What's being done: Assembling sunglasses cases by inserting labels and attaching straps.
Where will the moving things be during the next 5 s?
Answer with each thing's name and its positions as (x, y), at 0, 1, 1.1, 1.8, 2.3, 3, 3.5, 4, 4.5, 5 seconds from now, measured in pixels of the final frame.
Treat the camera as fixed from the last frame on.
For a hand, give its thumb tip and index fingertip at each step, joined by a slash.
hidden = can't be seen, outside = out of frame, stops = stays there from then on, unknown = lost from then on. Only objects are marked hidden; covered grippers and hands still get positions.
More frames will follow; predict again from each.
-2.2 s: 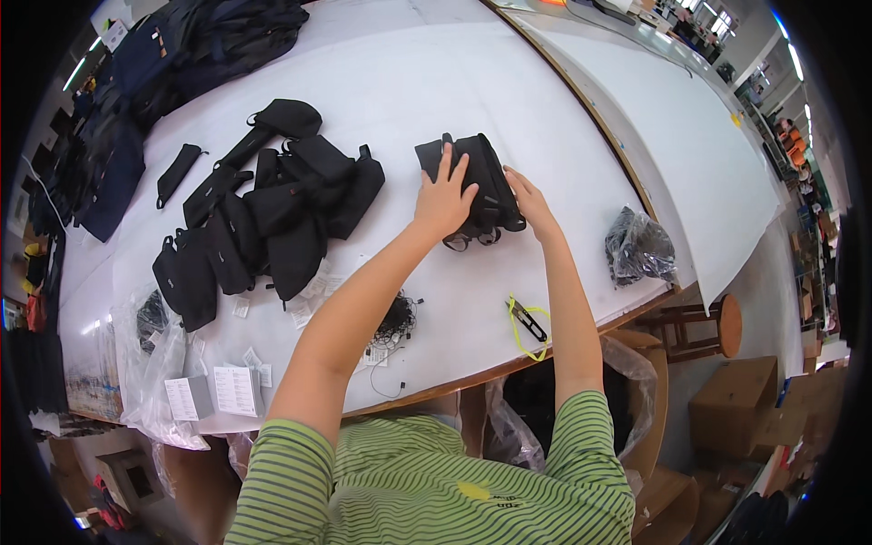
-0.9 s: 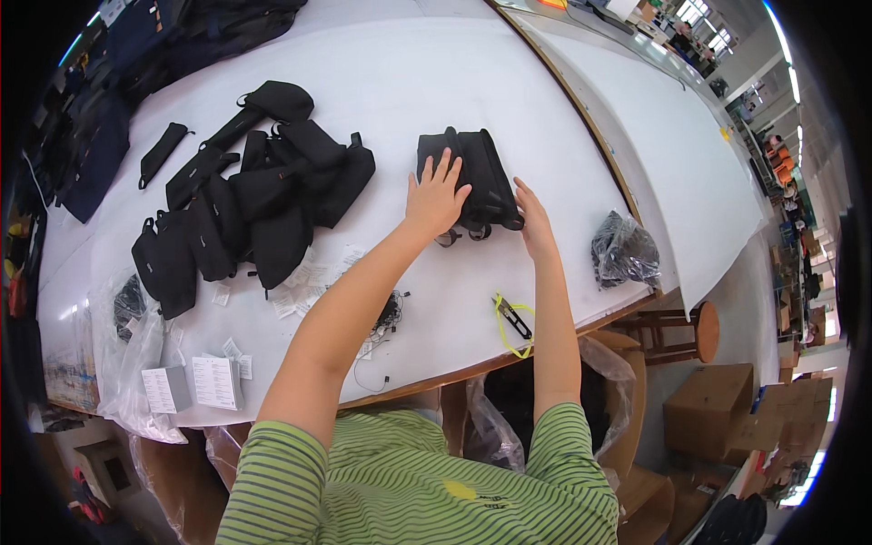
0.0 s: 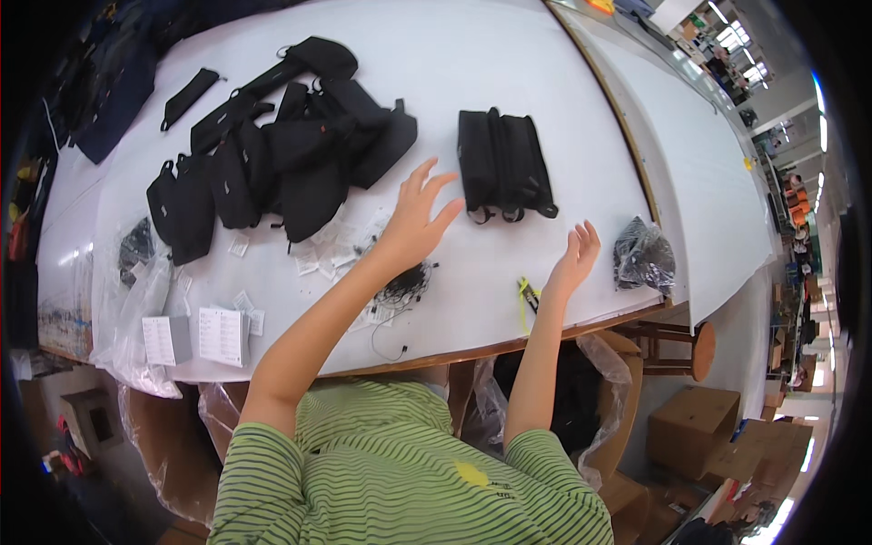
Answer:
black zippered sunglasses case: (233, 185) (233, 185) (233, 185) (233, 185) (233, 185) (233, 185) (233, 185) (233, 185) (234, 181) (241, 246)
black and white hang tag cards: (221, 335) (221, 335) (221, 335) (227, 336) (306, 364) (320, 373) (326, 381) (336, 398) (341, 352) (353, 355)
black tag string: (388, 342) (397, 339) (397, 340) (372, 326) (345, 346) (327, 352) (332, 363) (325, 374) (347, 363) (362, 355)
left hand: (455, 207)/(450, 180) (197, 358)/(191, 331) (207, 346)/(189, 326) (223, 348)/(203, 335) (318, 382)/(292, 335) (323, 373)/(317, 357) (308, 382)/(316, 370) (317, 374)/(321, 371) (262, 227)/(242, 200) (213, 214)/(217, 199)
right hand: (564, 228)/(571, 219) (422, 314)/(428, 310) (421, 314)/(427, 311) (387, 318)/(395, 289) (356, 345)/(363, 308) (339, 362)/(325, 343) (342, 367)/(341, 357) (331, 369)/(335, 368) (352, 362)/(355, 363) (367, 363)/(369, 363)

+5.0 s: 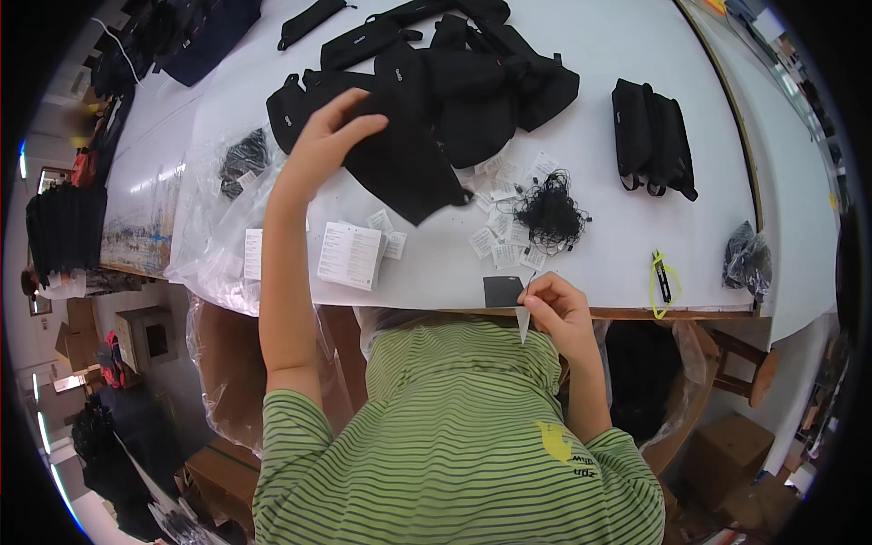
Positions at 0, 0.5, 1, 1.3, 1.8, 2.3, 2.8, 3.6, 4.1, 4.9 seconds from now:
black zippered sunglasses case: (398, 161) (433, 212) (431, 235) (432, 236) (434, 239) (437, 242) (437, 242) (437, 242) (461, 255) (445, 251)
black and white hang tag cards: (504, 292) (536, 282) (500, 284) (477, 285) (482, 296) (479, 291) (482, 288) (485, 288) (528, 281) (532, 269)
black tag string: (526, 290) (561, 279) (454, 304) (460, 303) (472, 302) (487, 318) (484, 318) (505, 317) (519, 316) (554, 296)
left hand: (380, 118)/(380, 106) (461, 294)/(477, 274) (439, 308)/(430, 298) (438, 311)/(435, 300) (438, 312)/(436, 308) (473, 324)/(469, 323) (478, 323)/(472, 323) (476, 331)/(465, 331) (456, 241)/(485, 239) (427, 269)/(429, 258)
right hand: (526, 300)/(525, 301) (554, 293)/(553, 293) (465, 303)/(466, 298) (457, 312)/(458, 305) (501, 302)/(507, 294) (498, 298)/(499, 292) (484, 303)/(489, 298) (476, 309)/(482, 306) (536, 297)/(543, 294) (584, 277)/(586, 279)

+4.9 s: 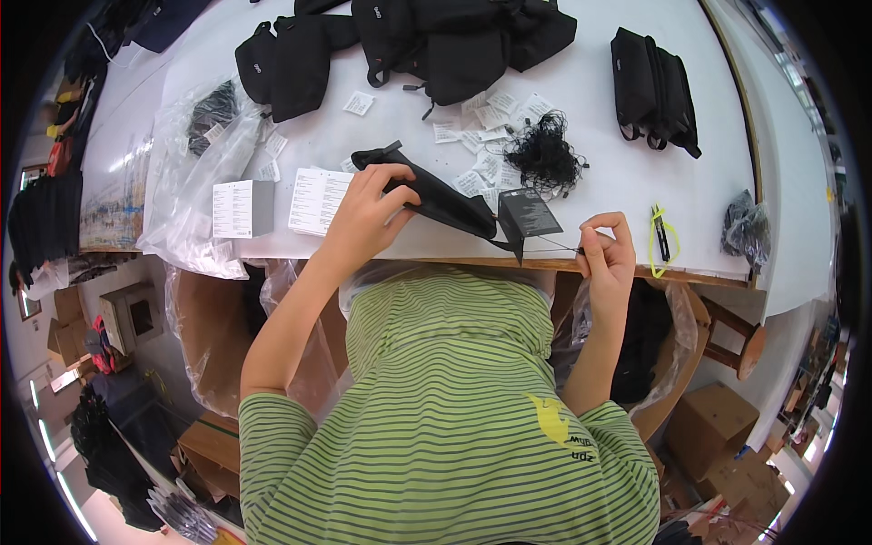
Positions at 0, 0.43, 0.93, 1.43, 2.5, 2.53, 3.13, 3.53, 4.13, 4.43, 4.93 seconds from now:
black zippered sunglasses case: (429, 193) (432, 197) (433, 191) (430, 200) (457, 231) (458, 234) (460, 242) (465, 238) (455, 228) (454, 231) (460, 233)
black and white hang tag cards: (527, 215) (527, 221) (519, 219) (515, 204) (637, 222) (630, 219) (611, 189) (606, 197) (458, 233) hidden hidden
black tag string: (552, 247) (550, 248) (527, 208) hidden (575, 242) (572, 247) (569, 243) (572, 240) hidden hidden hidden
left hand: (409, 214)/(411, 201) (416, 214)/(424, 196) (416, 208)/(425, 192) (408, 226)/(431, 196) (446, 257)/(442, 241) (448, 263)/(445, 247) (456, 270)/(462, 233) (457, 263)/(464, 233) (451, 259)/(448, 238) (451, 257)/(463, 242) (458, 255)/(467, 242)
right hand: (586, 227)/(587, 229) (580, 227)/(582, 230) (524, 261)/(546, 204) (525, 230)/(536, 190) (647, 213)/(633, 216) (640, 206)/(624, 209) (621, 181)/(603, 191) (624, 193)/(615, 180) (480, 244)/(482, 233) (481, 264)/(491, 233) (500, 263)/(509, 251)

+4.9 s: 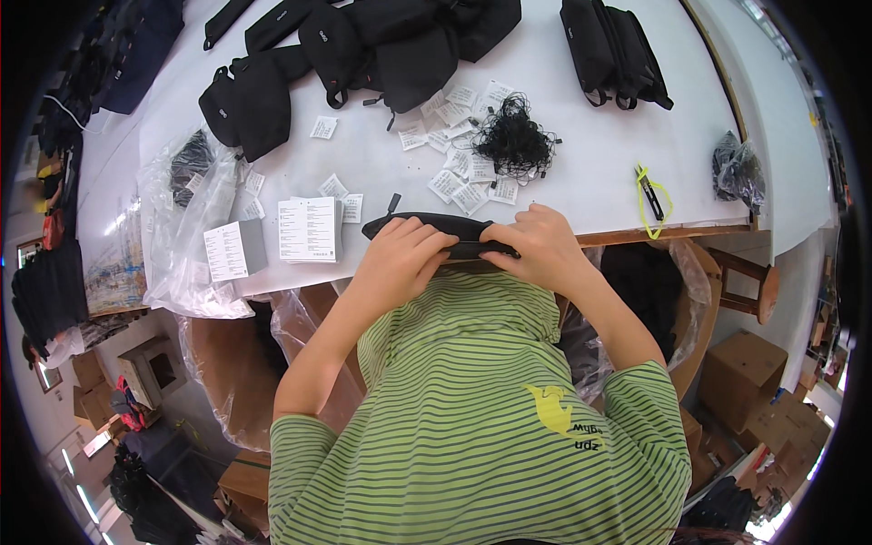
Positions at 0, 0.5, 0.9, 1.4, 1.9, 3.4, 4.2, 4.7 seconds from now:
black zippered sunglasses case: (441, 234) (435, 243) (435, 243) (443, 242) (452, 242) (388, 204) (452, 238) (405, 211)
small white sachet: (446, 184) (446, 183) (429, 179) (438, 252) hidden hidden hidden hidden
left hand: (445, 256)/(451, 242) (444, 192)/(423, 173) (432, 183)/(421, 175) (430, 261)/(426, 246) (424, 258)/(432, 233) unknown
right hand: (489, 256)/(494, 242) (484, 270)/(490, 257) (483, 266)/(490, 252) (484, 267)/(490, 254) (487, 255)/(495, 241) (462, 253)/(477, 245) (485, 173)/(492, 162) (449, 266)/(451, 261)

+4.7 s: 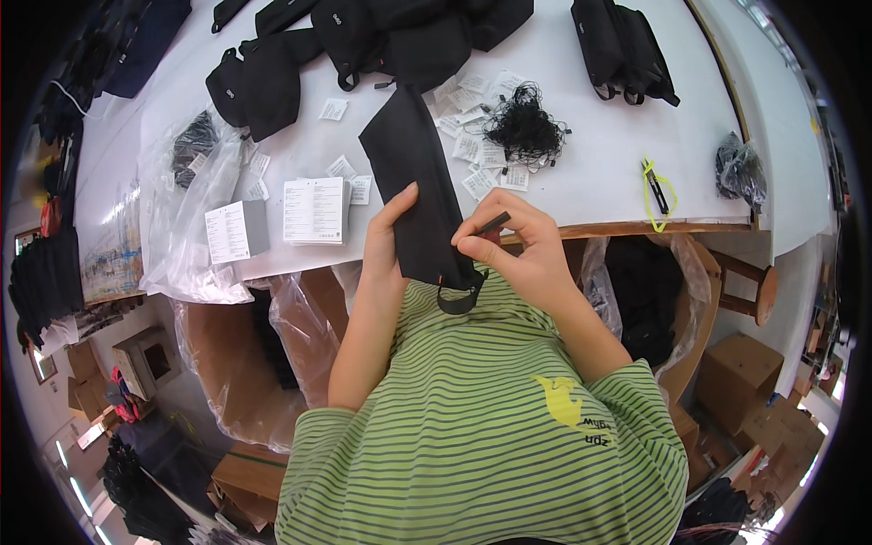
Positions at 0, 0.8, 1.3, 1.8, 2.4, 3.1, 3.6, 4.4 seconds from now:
black zippered sunglasses case: (418, 191) (418, 194) (415, 191) (403, 187) (396, 187) (396, 187) (401, 185) (416, 175)
left hand: (404, 184)/(428, 182) (403, 186)/(428, 187) (403, 189)/(422, 183) (411, 198)/(403, 175) (407, 198)/(393, 178) (408, 198)/(392, 176) (413, 197)/(398, 178) (401, 188)/(403, 172)
right hand: (464, 245)/(466, 240) (458, 268)/(462, 261) (464, 272)/(468, 266) (471, 237)/(478, 225) (472, 235)/(476, 226) (477, 232)/(479, 224) (478, 228)/(478, 221) (462, 251)/(460, 210)

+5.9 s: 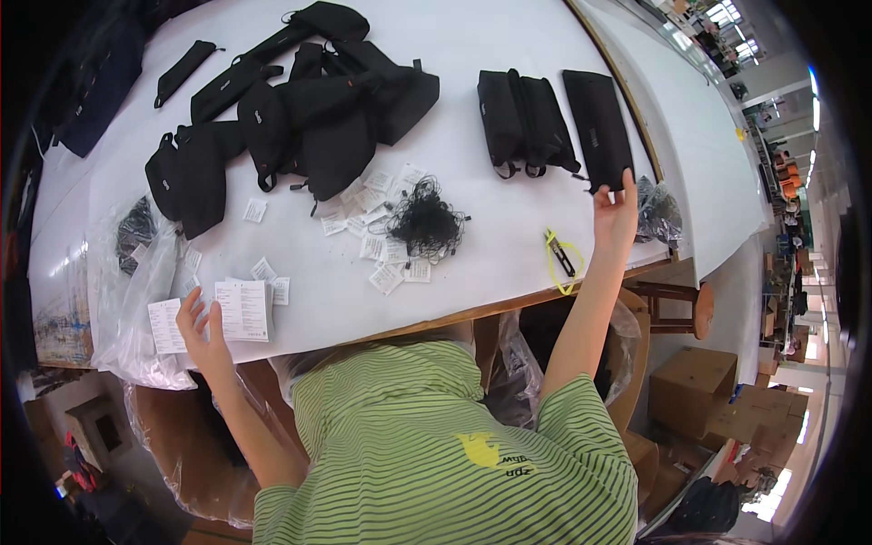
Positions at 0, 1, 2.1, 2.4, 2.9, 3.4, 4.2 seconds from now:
black zippered sunglasses case: (598, 128) (564, 122) stops
white printed hang tag cards: (241, 311) (246, 308) (329, 335) (329, 333) (345, 332) (353, 340) (368, 345)
black tag string: hidden hidden (412, 196) (484, 216) (501, 217) (479, 212) (480, 241)
left hand: (212, 305)/(198, 290) (237, 311)/(211, 303) (319, 332)/(309, 312) (356, 348)/(330, 311) (367, 343)/(347, 314) (375, 354)/(356, 323) (387, 362)/(371, 328)
right hand: (626, 173)/(623, 172) (576, 160)/(583, 155) (420, 199)/(420, 194) (504, 213)/(503, 213) (549, 215)/(546, 216) (514, 202)/(519, 199) (483, 244)/(494, 234)

